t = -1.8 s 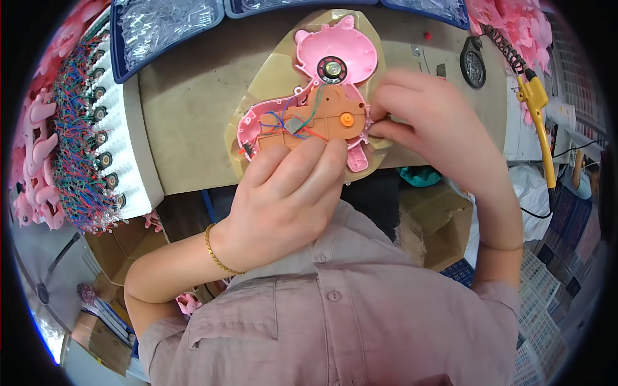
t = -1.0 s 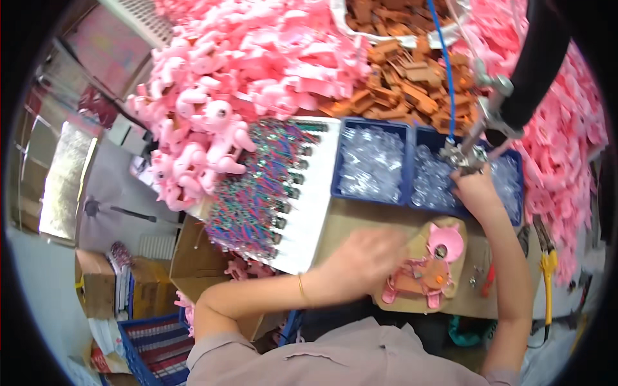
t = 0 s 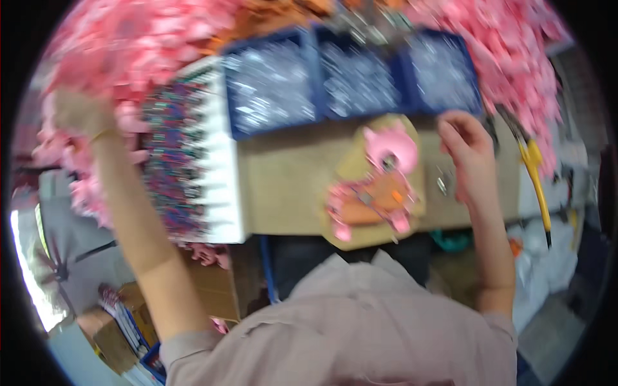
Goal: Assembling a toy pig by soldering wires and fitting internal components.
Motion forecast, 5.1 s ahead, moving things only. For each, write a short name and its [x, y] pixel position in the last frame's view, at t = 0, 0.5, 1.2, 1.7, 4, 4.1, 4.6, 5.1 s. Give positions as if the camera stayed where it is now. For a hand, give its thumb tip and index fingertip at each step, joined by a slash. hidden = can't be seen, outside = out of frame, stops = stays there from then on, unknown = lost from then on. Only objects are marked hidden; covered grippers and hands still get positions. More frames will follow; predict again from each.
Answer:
pink toy shell half with leg and blue linkage: [85, 69] [249, 182] [302, 213] [275, 255] [345, 185] [346, 186] [362, 181] [397, 177]
left hand: [86, 79]/[72, 93] [167, 174]/[199, 131] [211, 168]/[244, 137] [226, 221]/[258, 203] [353, 220]/[338, 187] [353, 220]/[338, 187] [350, 219]/[348, 195] [354, 200]/[346, 191]
right hand: [442, 127]/[438, 117] [413, 218]/[420, 201] [415, 215]/[422, 194] [341, 271]/[329, 244] [366, 213]/[368, 206] [366, 215]/[367, 207] [412, 190]/[414, 177] [392, 208]/[366, 170]

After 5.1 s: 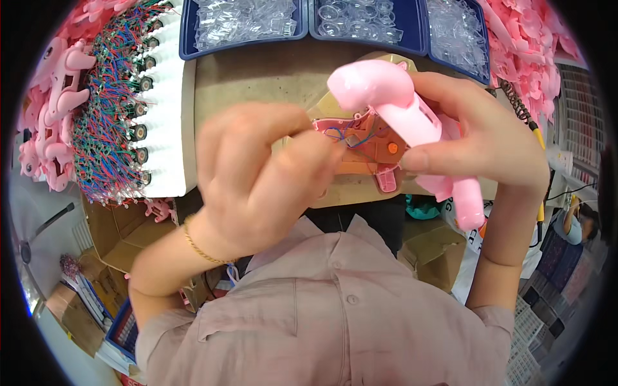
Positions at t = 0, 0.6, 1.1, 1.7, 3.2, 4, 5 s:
pink toy shell half with leg and blue linkage: [410, 121] [414, 136] [410, 133] [406, 128] [354, 145] [381, 131] [389, 125]
left hand: [342, 145]/[337, 129] [339, 188]/[358, 151] [342, 198]/[365, 163] [344, 192]/[371, 167] [289, 189]/[297, 157] [353, 187]/[395, 128] [369, 171]/[385, 129]
right hand: [402, 164]/[362, 106] [411, 173]/[385, 115] [398, 166]/[379, 119] [395, 156]/[369, 111] [386, 180]/[342, 121] [375, 202]/[368, 215] [380, 48]/[386, 52]

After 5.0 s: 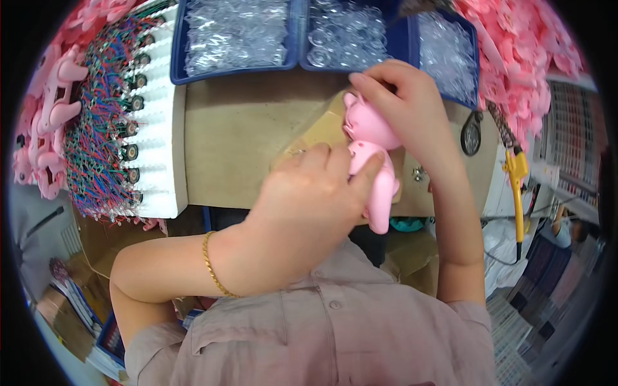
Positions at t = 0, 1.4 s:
pink toy shell half with leg and blue linkage: [370, 154] [367, 222]
left hand: [349, 197]/[365, 159] [336, 251]/[344, 195]
right hand: [365, 78]/[371, 80] [365, 260]/[421, 153]

